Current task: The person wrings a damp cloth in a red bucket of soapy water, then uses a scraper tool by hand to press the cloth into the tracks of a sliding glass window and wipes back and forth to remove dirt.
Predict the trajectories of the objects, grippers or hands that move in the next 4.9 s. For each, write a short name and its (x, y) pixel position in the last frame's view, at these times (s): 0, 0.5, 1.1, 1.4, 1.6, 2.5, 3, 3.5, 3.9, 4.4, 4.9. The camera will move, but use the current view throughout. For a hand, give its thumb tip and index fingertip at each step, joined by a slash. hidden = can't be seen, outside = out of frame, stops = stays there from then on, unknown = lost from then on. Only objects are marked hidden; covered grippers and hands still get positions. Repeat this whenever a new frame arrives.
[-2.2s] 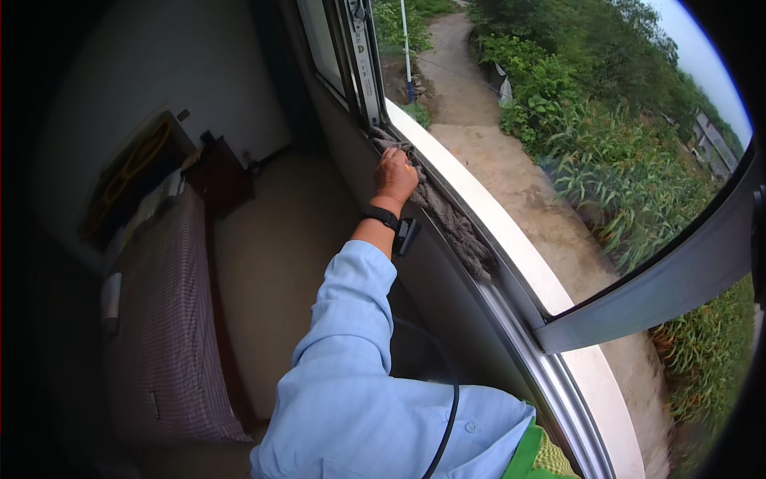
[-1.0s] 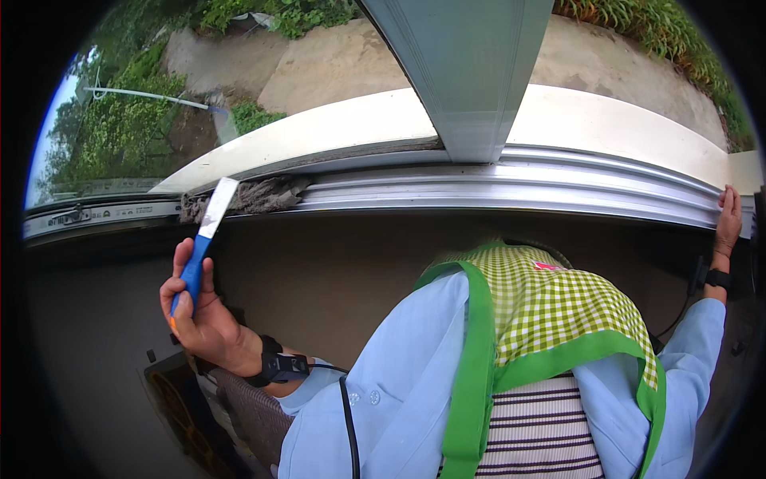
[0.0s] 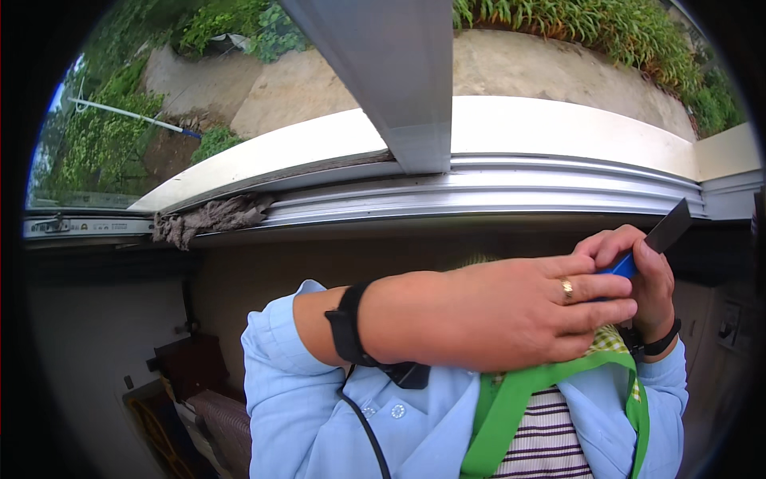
blue-handled metal scraper: (634, 260) (685, 267) (675, 286) (682, 272) (683, 273) (656, 281) (638, 299) (620, 306) (672, 257) (567, 183) (464, 167)
aluminum-framed sliding glass window: (221, 102) (221, 102) (194, 81) (176, 100) (203, 68) (512, 5) (569, 9) (533, 54) stops
left hand: (553, 346)/(579, 332) (247, 195)/(223, 180) (374, 100)/(358, 91) (387, 96)/(370, 84) (468, 88)/(450, 71) (675, 106)/(664, 100) (680, 129)/(679, 125) (615, 195)/(604, 190) (643, 248)/(643, 215) (589, 215)/(582, 209) (503, 191)/(496, 194)
right hand: (659, 236)/(609, 255) (704, 246)/(681, 256) (691, 273)/(673, 271) (696, 260)/(676, 258) (696, 260)/(675, 260) (663, 269)/(646, 273) (643, 290)/(630, 294) (627, 300)/(611, 301) (680, 256)/(661, 233) (700, 203)/(698, 187) (696, 201)/(687, 187)

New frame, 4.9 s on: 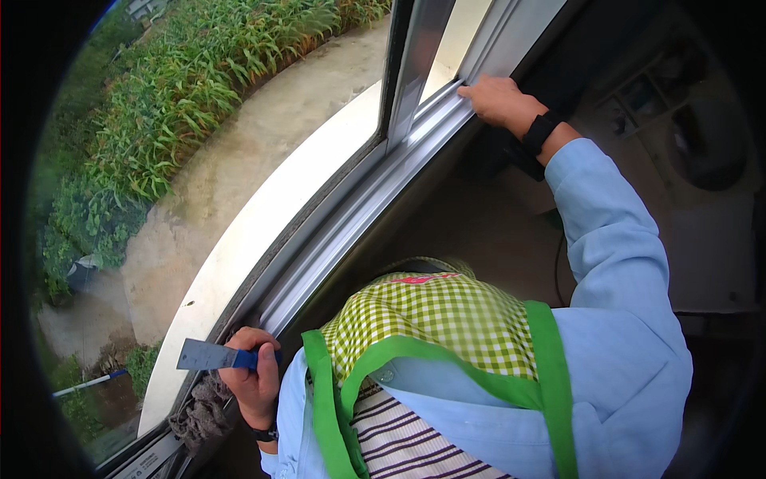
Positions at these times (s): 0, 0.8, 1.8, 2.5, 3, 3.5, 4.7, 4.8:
blue-handled metal scraper: (233, 358) (239, 354) (228, 353) (224, 351) (222, 352) (223, 352) (328, 223) (324, 226)
left hand: (271, 341)/(271, 344) (270, 348)/(270, 353) (260, 344)/(262, 349) (256, 341)/(258, 344) (254, 342)/(257, 346) (255, 343)/(258, 346) (321, 253)/(325, 226) (319, 254)/(322, 228)
right hand: (480, 99)/(463, 94) (461, 103)/(446, 102) (444, 81)/(451, 84) (452, 83)/(463, 85) (448, 89)/(440, 93) (446, 103)/(450, 101) (394, 165)/(383, 162) (387, 167)/(378, 164)

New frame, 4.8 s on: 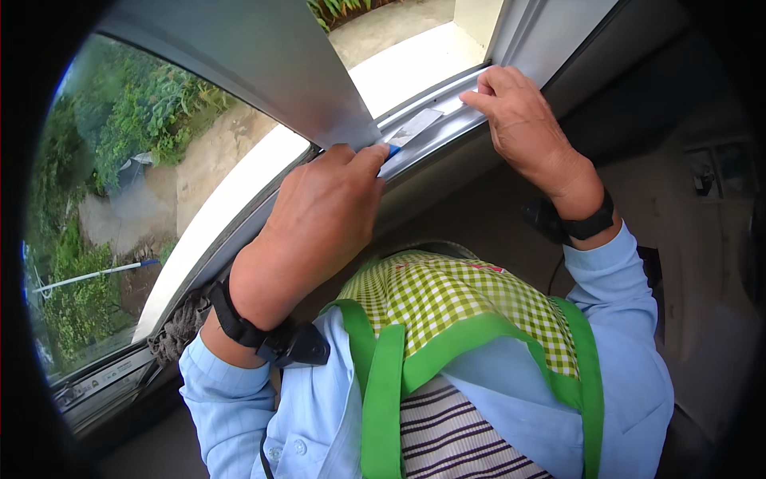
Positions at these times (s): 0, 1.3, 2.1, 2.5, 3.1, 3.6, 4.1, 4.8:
blue-handled metal scraper: (391, 148) (385, 154) (371, 155) (373, 153) (357, 150) (371, 160) (371, 160) (344, 153)
left hand: (375, 183)/(388, 151) (363, 191)/(382, 158) (348, 190)/(366, 158) (352, 188)/(369, 156) (334, 192)/(350, 151) (353, 195)/(366, 164) (350, 195)/(363, 164) (323, 204)/(336, 161)
right hand: (485, 105)/(474, 99) (507, 128)/(477, 108) (505, 146)/(475, 123) (505, 149)/(478, 127) (504, 155)/(476, 131) (493, 149)/(465, 126) (503, 149)/(464, 126) (475, 131)/(453, 116)

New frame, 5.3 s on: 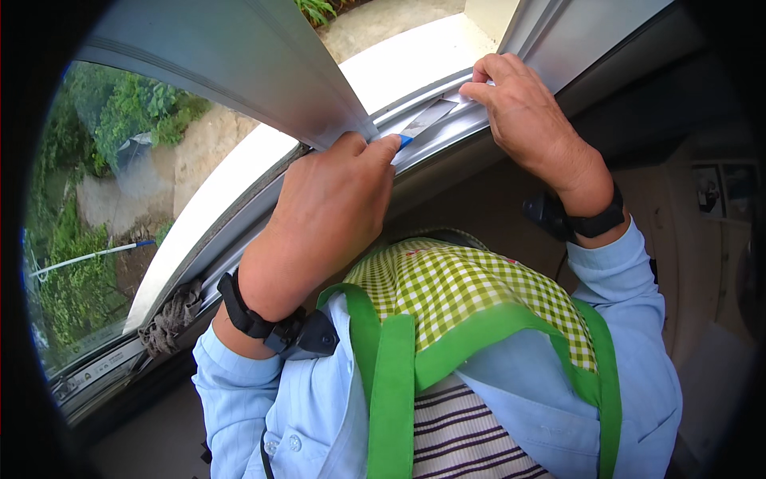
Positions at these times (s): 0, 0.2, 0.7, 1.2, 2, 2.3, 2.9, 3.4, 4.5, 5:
blue-handled metal scraper: (403, 139) (410, 132) (402, 133) (417, 131) (390, 186) (232, 250) (283, 341) (278, 376) (241, 356) (254, 318)
gray-brown cloth: (170, 321) (170, 321) (170, 321) (170, 321) (170, 321) (170, 321) (170, 321) (170, 321) (284, 251) (477, 125)
aluminum-framed sliding glass window: (150, 174) (150, 174) (150, 174) (150, 174) (150, 174) (150, 174) (243, 143) (225, 115) stops
left hand: (382, 172)/(396, 143) (389, 165)/(403, 137) (381, 167)/(397, 136) (389, 164)/(409, 134) (340, 228)/(379, 186) (218, 295)/(206, 261) (290, 368)/(277, 348) (292, 382)/(288, 387) (261, 354)/(261, 358) (275, 321)/(274, 329)
right hand: (483, 95)/(472, 90) (478, 93)/(470, 88) (485, 95)/(476, 91) (499, 87)/(475, 71) (464, 128)/(461, 138) outside/(487, 6) (554, 16)/(550, 6) (270, 298)/(218, 301) (359, 223)/(333, 221) (554, 114)/(559, 97)

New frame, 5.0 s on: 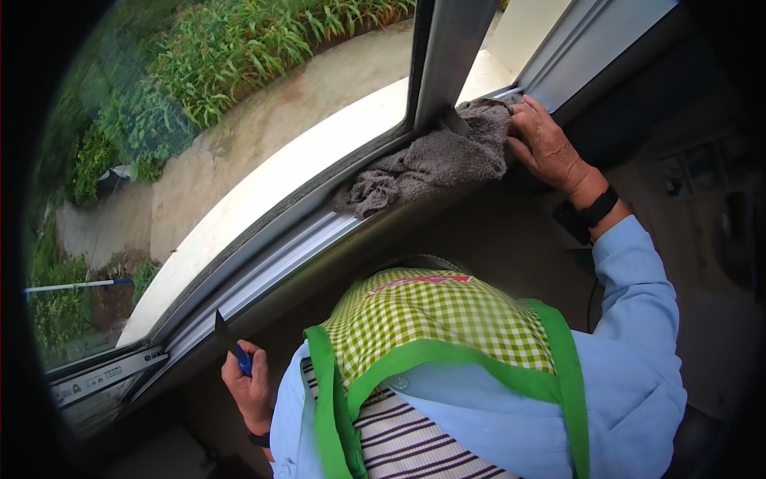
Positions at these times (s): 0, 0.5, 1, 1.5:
blue-handled metal scraper: (236, 348) (260, 286) (337, 210) (346, 201)
gray-brown cloth: (437, 159) (430, 164) (436, 163) (408, 187)
left hand: (257, 352)/(256, 359) (292, 284)/(282, 283) (336, 233)/(331, 217) (325, 246)/(331, 201)
right hand: (508, 141)/(510, 125) (433, 200)/(430, 161) (455, 172)/(468, 142) (393, 222)/(384, 196)

